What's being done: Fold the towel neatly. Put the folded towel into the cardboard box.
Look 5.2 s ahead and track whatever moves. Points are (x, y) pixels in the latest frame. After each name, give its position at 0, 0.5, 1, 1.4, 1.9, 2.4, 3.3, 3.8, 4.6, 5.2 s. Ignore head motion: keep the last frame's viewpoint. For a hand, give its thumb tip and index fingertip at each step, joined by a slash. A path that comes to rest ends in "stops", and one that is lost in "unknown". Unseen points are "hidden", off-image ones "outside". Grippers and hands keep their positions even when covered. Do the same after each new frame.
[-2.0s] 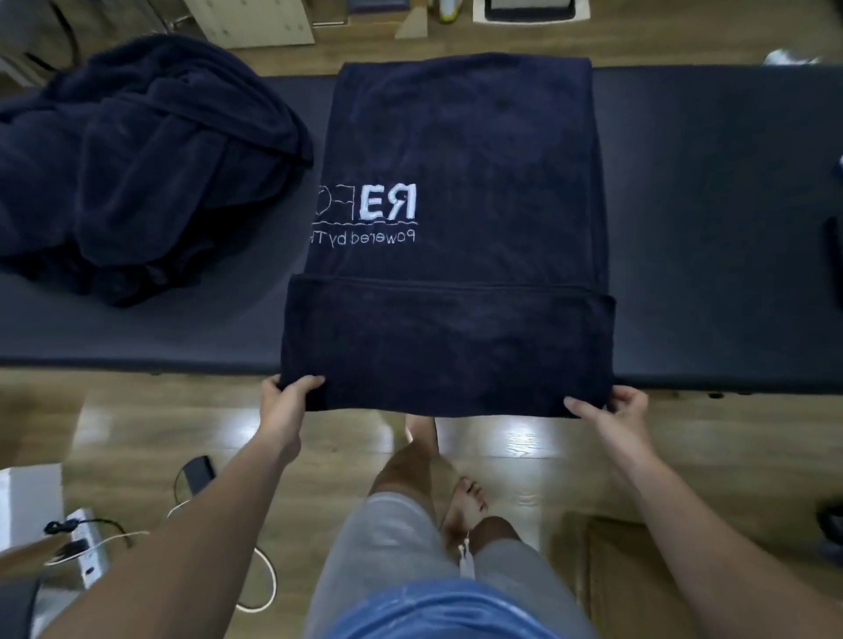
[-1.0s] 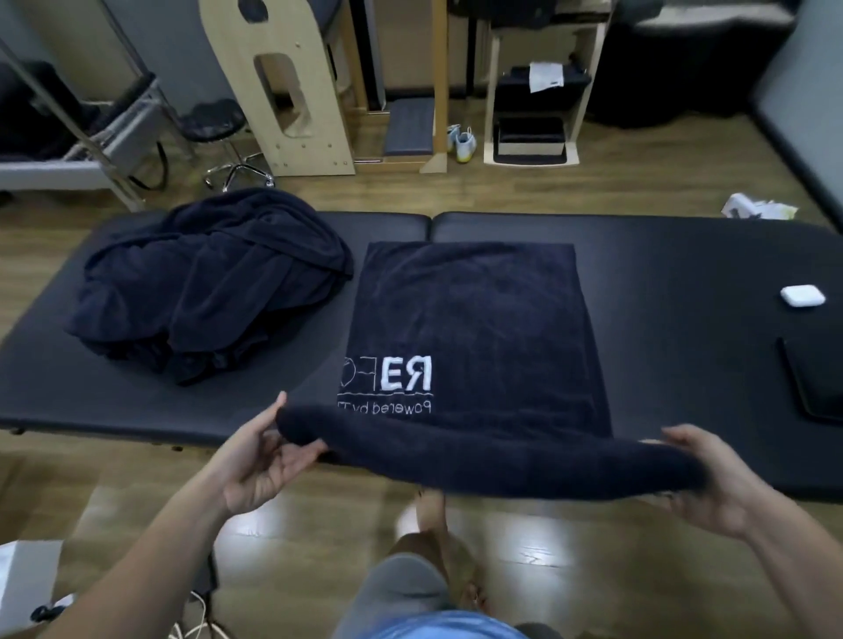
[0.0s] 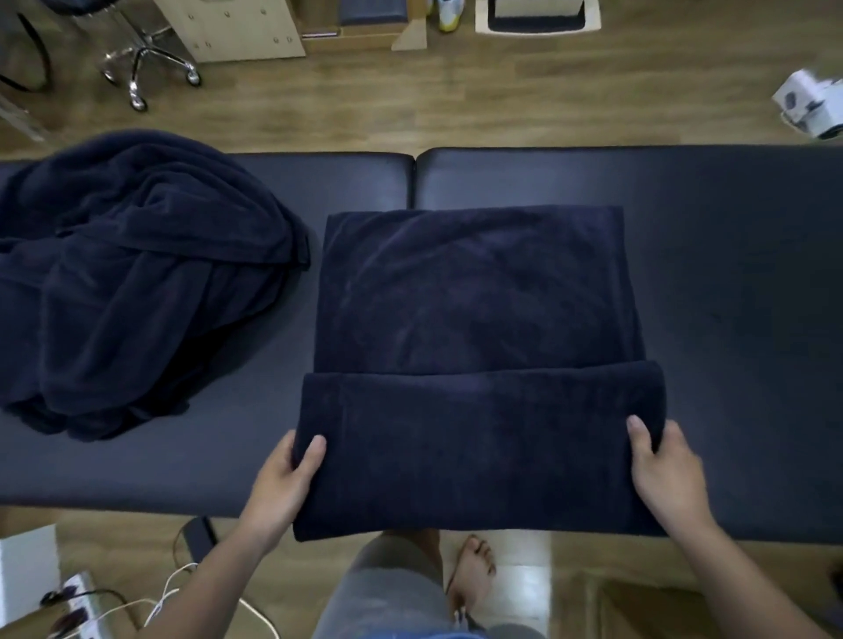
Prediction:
navy towel with white lettering: (479, 375) (483, 369) (487, 376) (481, 372) (482, 368) (503, 366) (478, 427) (469, 398) (513, 484) outside
left hand: (319, 431)/(328, 434) (332, 423)/(314, 405) (439, 437)/(435, 388) (441, 442)/(436, 395) (405, 412)/(382, 364) (411, 417)/(388, 360) (340, 552)/(372, 515) (358, 384)/(299, 348) (469, 475)/(455, 453) outside
right hand: (636, 418)/(642, 442) (531, 435)/(528, 401) (505, 432)/(503, 391) (504, 431)/(503, 392) (545, 425)/(553, 381) (542, 424)/(550, 382) (665, 565)/(623, 496) (593, 380)/(629, 341) outside outside

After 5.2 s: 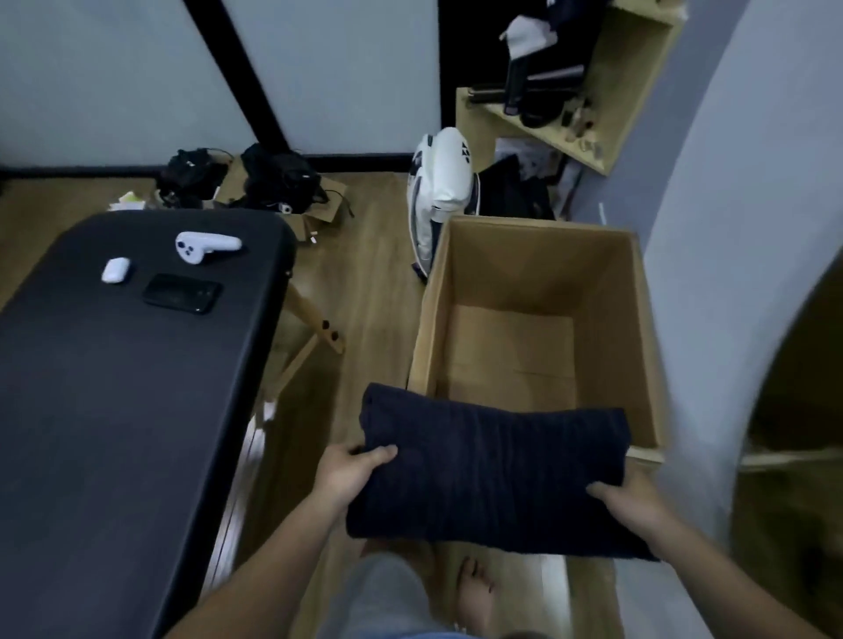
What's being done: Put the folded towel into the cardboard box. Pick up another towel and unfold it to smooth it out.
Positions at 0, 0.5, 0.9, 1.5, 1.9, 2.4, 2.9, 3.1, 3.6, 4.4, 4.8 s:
navy towel with white lettering: (493, 474) (522, 386) (534, 312) (479, 307) (479, 307) (479, 307) hidden hidden hidden hidden hidden
left hand: (399, 452)/(389, 453) (460, 324)/(459, 321) (513, 256)/(496, 250) (514, 259)/(500, 233) (482, 249)/(462, 216) (234, 386)/(181, 369) outside unknown
right hand: (588, 490)/(596, 459) (598, 355)/(618, 338) (572, 271)/(588, 257) (587, 276)/(600, 244) (526, 246)/(522, 212) (340, 329)/(300, 296) outside outside outside outside outside

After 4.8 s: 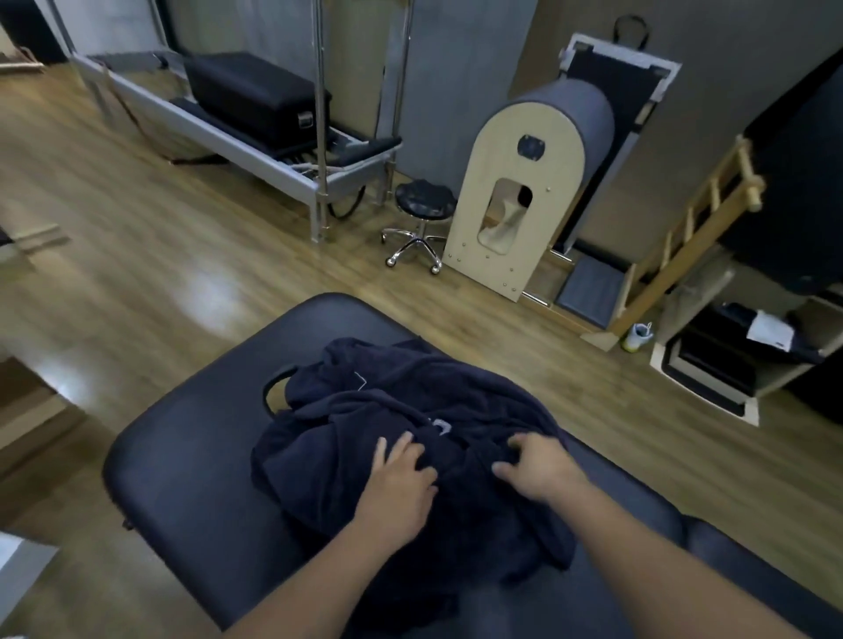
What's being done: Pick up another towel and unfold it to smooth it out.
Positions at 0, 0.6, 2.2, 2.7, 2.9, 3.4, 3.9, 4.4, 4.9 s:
navy towel with white lettering: (441, 474) (573, 400) (644, 547) hidden hidden outside outside outside outside
left hand: (433, 490)/(430, 485) (574, 324)/(558, 250) (540, 117)/(530, 153) unknown
right hand: (495, 465)/(504, 457) (719, 144)/(676, 155) outside unknown

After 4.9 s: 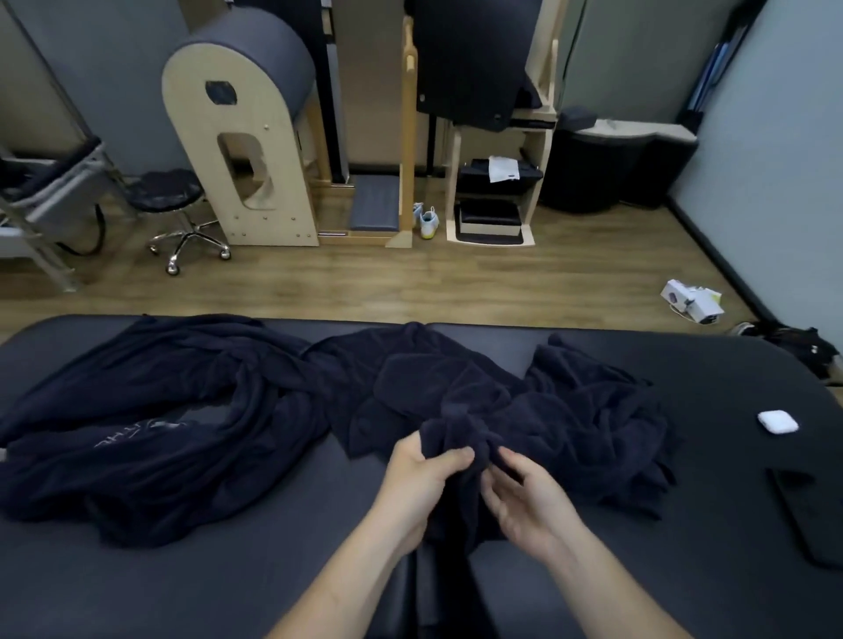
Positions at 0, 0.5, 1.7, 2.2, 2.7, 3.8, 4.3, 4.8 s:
navy towel with white lettering: (487, 422) (519, 429) (525, 452) (501, 449) (501, 439) (498, 436) (504, 435) (498, 445)
left hand: (471, 460)/(475, 437) (446, 430)/(433, 389) (470, 467)/(470, 454) (476, 490)/(504, 493) (540, 516)/(534, 472) (524, 459)/(518, 451) (530, 486)/(535, 466) (508, 447)/(491, 429)
right hand: (490, 454)/(482, 447) (709, 451)/(724, 445) (723, 384)/(697, 384) (475, 509)/(477, 509) (506, 478)/(495, 473) (498, 514)/(480, 468) (538, 436)/(526, 474) (572, 430)/(579, 437)

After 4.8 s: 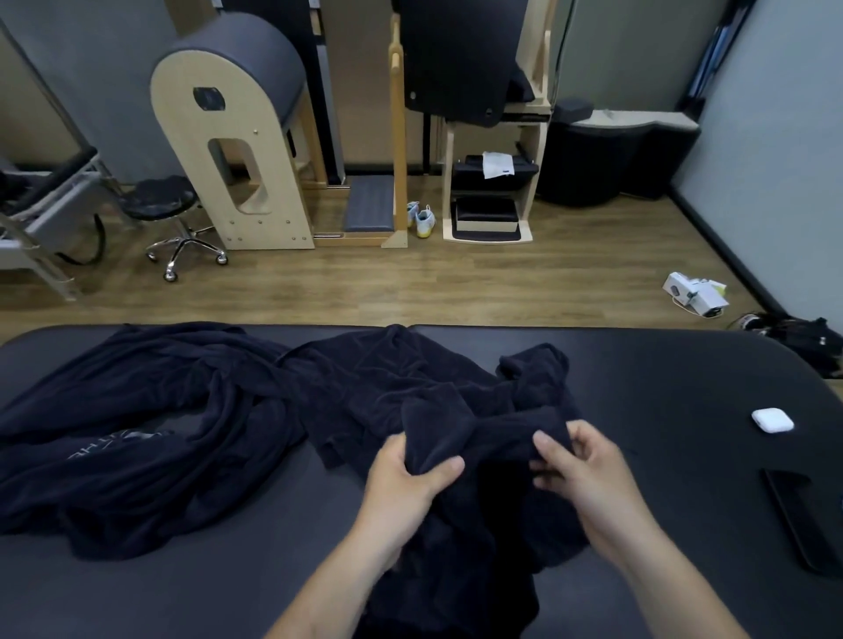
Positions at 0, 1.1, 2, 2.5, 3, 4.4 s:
navy towel with white lettering: (454, 455) (459, 456) (528, 104) (493, 110) (462, 52) outside
left hand: (463, 457)/(448, 437) (471, 409)/(470, 405) outside outside unknown
right hand: (532, 437)/(538, 445) (468, 401)/(475, 395) unknown

